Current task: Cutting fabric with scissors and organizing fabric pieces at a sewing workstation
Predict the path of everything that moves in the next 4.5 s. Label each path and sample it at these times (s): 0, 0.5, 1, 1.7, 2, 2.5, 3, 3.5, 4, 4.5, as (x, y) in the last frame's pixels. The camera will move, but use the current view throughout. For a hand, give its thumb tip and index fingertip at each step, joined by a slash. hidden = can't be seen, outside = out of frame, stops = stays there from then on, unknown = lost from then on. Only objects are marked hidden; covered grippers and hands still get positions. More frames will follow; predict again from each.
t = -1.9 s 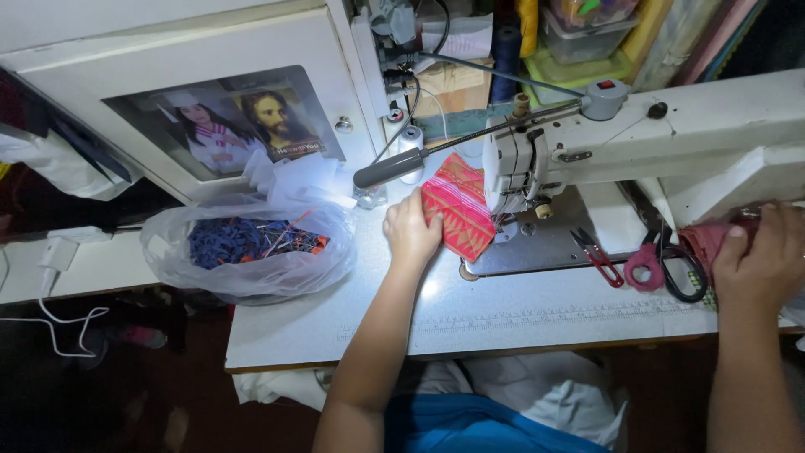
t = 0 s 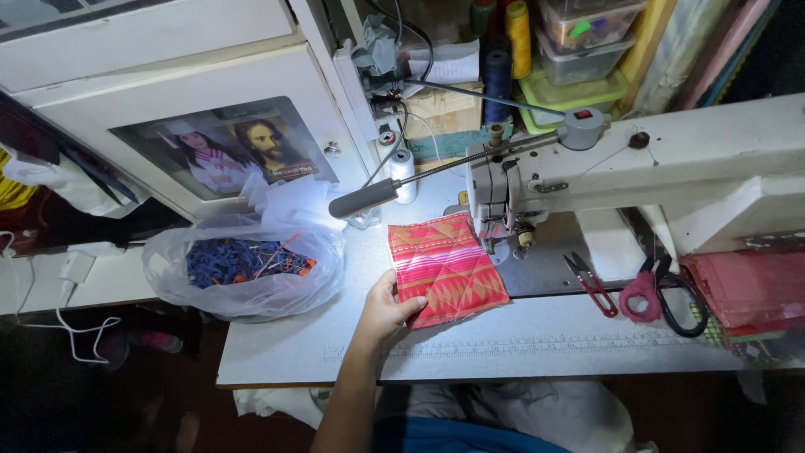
red patterned fabric square: (447, 269) (438, 281) (429, 294) (431, 316) stops
red-handled thread snips: (591, 286) (591, 286) (591, 286) (574, 273) (526, 285) (469, 283) (464, 280) (512, 283) (562, 286) (562, 286)
left hand: (433, 301)/(418, 274) (428, 320)/(417, 292) (412, 331)/(398, 307) (470, 309)/(475, 278) (465, 309)/(485, 261) (465, 309)/(482, 258) (461, 306)/(472, 250) (455, 287)/(462, 246) (461, 280)/(467, 249) (474, 292)/(478, 262)

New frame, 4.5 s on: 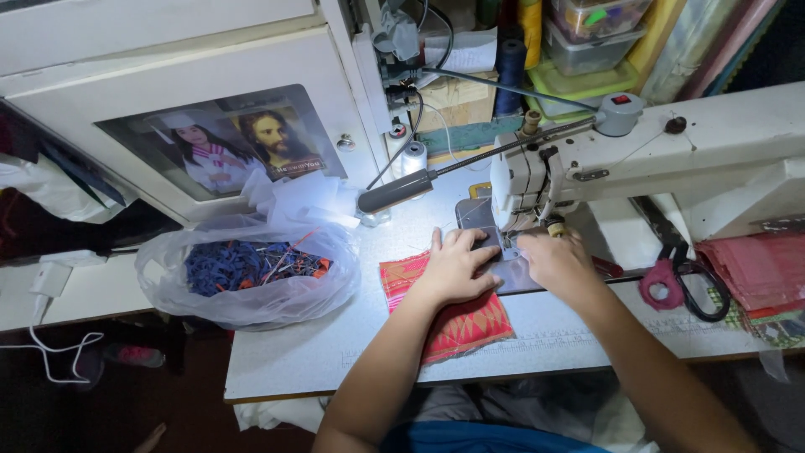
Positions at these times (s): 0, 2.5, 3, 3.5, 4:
left hand: (497, 280)/(499, 250) outside (295, 283)/(288, 267) (294, 197)/(294, 194) (341, 206)/(321, 204)
right hand: (527, 253)/(516, 251) outside outside/(532, 450) outside outside

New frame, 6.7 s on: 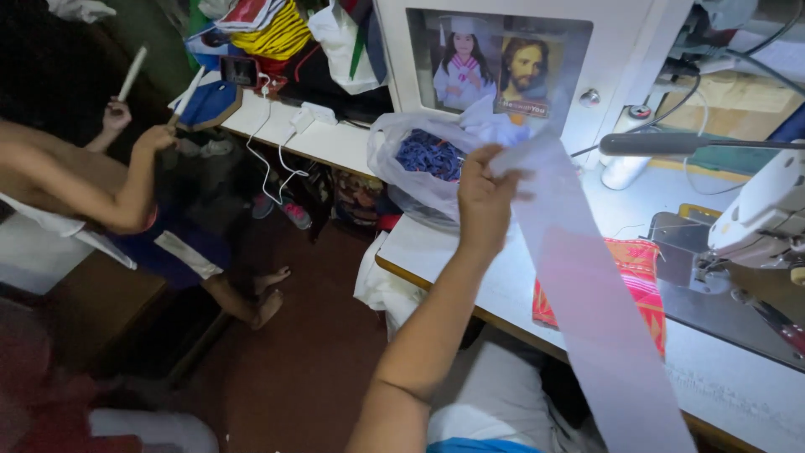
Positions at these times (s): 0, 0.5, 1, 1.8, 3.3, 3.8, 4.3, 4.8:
long white fabric strip: (589, 296) (477, 294) (549, 260) (519, 271) (501, 270) (534, 285) stops
bunch of white fabric pieces: (493, 123) (493, 123) (493, 123) (493, 123) (493, 123) (493, 123) (515, 140) (508, 111)
left hand: (517, 174)/(498, 148) (378, 162)/(369, 148) (338, 202)/(319, 195) (294, 232)/(290, 236) (300, 235)/(297, 236) (368, 171)/(367, 163) (520, 131)/(505, 111) (483, 72)/(489, 79)

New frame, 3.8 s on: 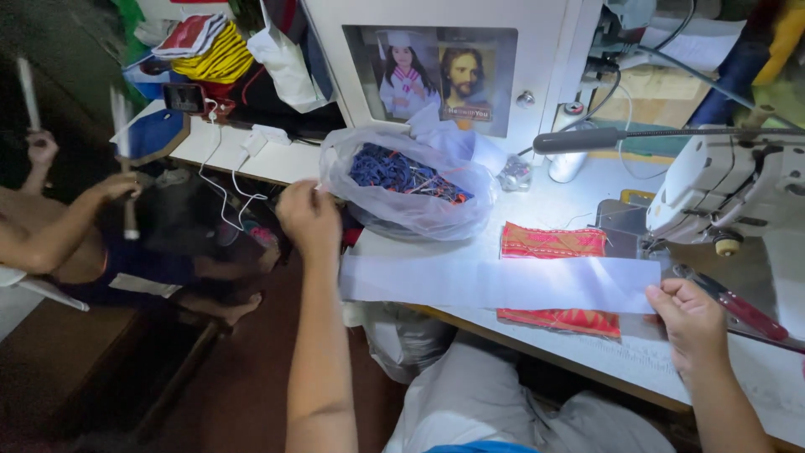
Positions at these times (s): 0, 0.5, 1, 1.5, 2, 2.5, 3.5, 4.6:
long white fabric strip: (497, 283) (491, 285) (495, 289) (489, 288) (484, 288) stops
bunch of white fabric pieces: (453, 138) (462, 146) (449, 120) (383, 110) (411, 152) (401, 158) (443, 148) (442, 105)
left hand: (319, 191)/(317, 183) (465, 138)/(450, 119) (420, 86)/(426, 92) (327, 81)/(316, 66) (422, 126)/(421, 133) (452, 149)/(446, 128) (415, 120)/(419, 91) (405, 19)/(403, 37)
right hand: (649, 291)/(649, 291) (644, 293)/(640, 294) (644, 299)/(637, 301) (642, 301)/(633, 301) (636, 301)/(630, 303) (634, 298)/(628, 297) stops

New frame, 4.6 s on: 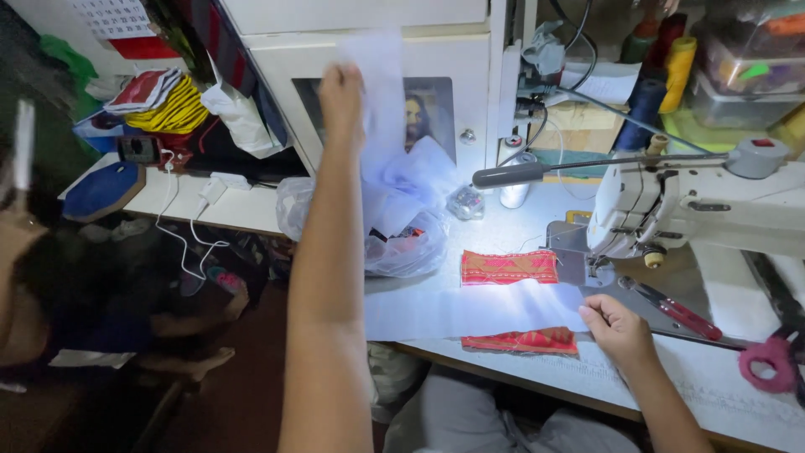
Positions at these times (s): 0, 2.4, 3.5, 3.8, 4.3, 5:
long white fabric strip: (447, 311) hidden (554, 341) (576, 347) (557, 315) (557, 304)
bunch of white fabric pieces: (392, 145) (387, 200) stops
left hand: (351, 70)/(351, 86) (456, 232)/(459, 217) (502, 231)/(511, 230) (507, 204)/(517, 193) (504, 204)/(515, 195) (508, 229)/(515, 195)

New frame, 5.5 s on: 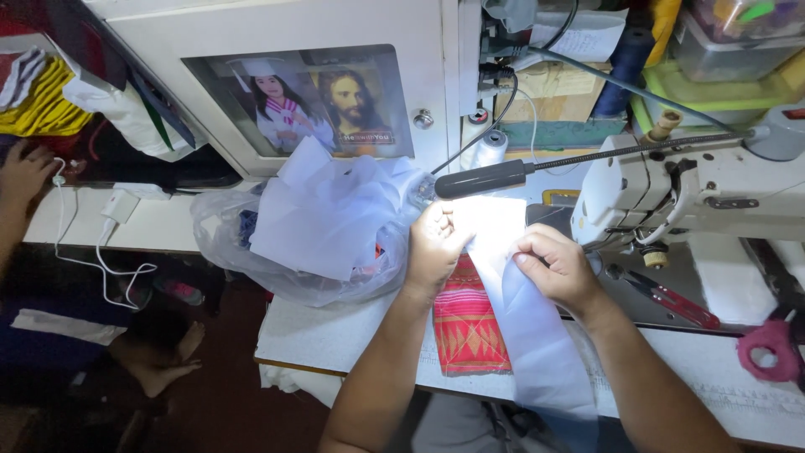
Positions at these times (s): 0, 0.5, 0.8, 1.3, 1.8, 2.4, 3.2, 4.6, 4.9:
long white fabric strip: (541, 333) (548, 335) (551, 338) (538, 332) (538, 340) (621, 405) (624, 406) (458, 287) (458, 293)
left hand: (481, 224)/(469, 204) (487, 244)/(488, 247) (480, 254)/(496, 267) (476, 226)/(470, 216) (502, 251)/(511, 231) (548, 418)/(560, 398) outside/(552, 428) (565, 278)/(558, 269) (565, 275)/(562, 269)
right hand: (515, 251)/(514, 258) (528, 239)/(521, 244) (545, 249)/(536, 236) (522, 238)/(520, 239) (524, 236)/(526, 227) (723, 344)/(668, 331) (727, 302)/(705, 285) (591, 304)/(608, 268) (592, 306)/(608, 269)

